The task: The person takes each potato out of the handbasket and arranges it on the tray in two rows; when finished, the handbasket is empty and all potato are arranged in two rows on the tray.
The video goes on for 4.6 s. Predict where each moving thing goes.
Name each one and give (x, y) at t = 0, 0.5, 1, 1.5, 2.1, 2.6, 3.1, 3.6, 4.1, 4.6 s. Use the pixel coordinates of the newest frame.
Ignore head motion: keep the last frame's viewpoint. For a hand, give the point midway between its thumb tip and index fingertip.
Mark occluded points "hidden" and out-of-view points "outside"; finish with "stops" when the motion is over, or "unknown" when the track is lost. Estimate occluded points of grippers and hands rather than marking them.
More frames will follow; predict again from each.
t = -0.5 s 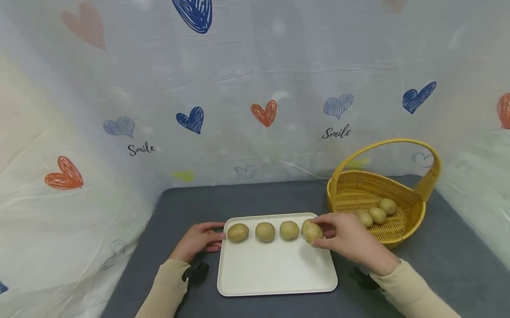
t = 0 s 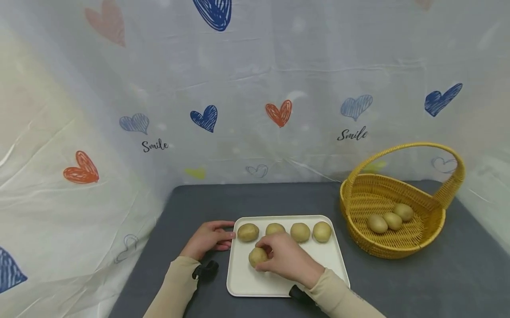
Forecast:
yellow-brown potato: (258, 258) (248, 264) stops
right hand: (254, 260) (243, 267) (242, 265) (243, 266) (245, 267) (245, 269) (248, 267) (332, 243) (410, 214) (401, 209)

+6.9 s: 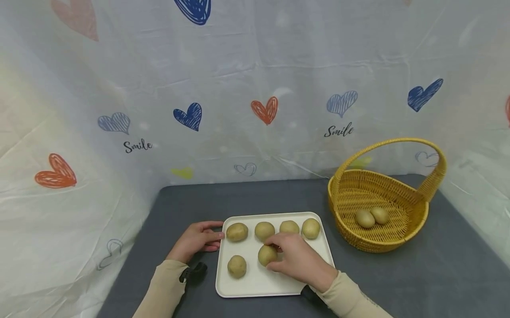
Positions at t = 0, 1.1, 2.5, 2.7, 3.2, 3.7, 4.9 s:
right hand: (264, 258) (261, 264) (265, 257) (281, 248) (367, 218) (376, 212) (376, 210)

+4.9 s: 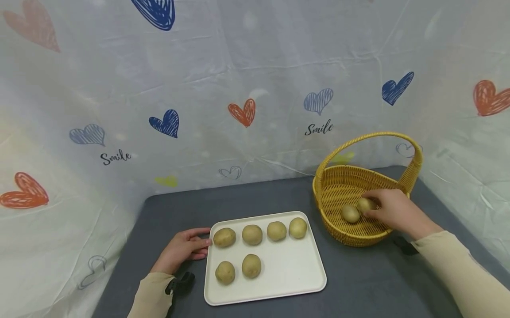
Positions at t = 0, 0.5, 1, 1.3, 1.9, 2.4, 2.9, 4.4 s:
yellow-brown potato: (366, 206) (346, 213) (298, 241) (282, 249) (277, 255) (277, 257) stops
right hand: (360, 205) (340, 214) (293, 243) (277, 252) (272, 259) (272, 261) stops

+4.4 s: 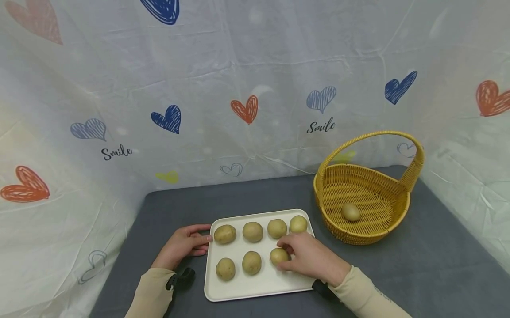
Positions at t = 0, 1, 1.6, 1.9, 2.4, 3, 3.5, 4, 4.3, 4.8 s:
yellow-brown potato: (351, 212) (351, 212) (351, 211) (352, 211) (349, 209) (326, 225) (308, 244) (304, 251) stops
right hand: (276, 259) (353, 214) (347, 212) (347, 212) (343, 210) (322, 227) (304, 245) (300, 253) stops

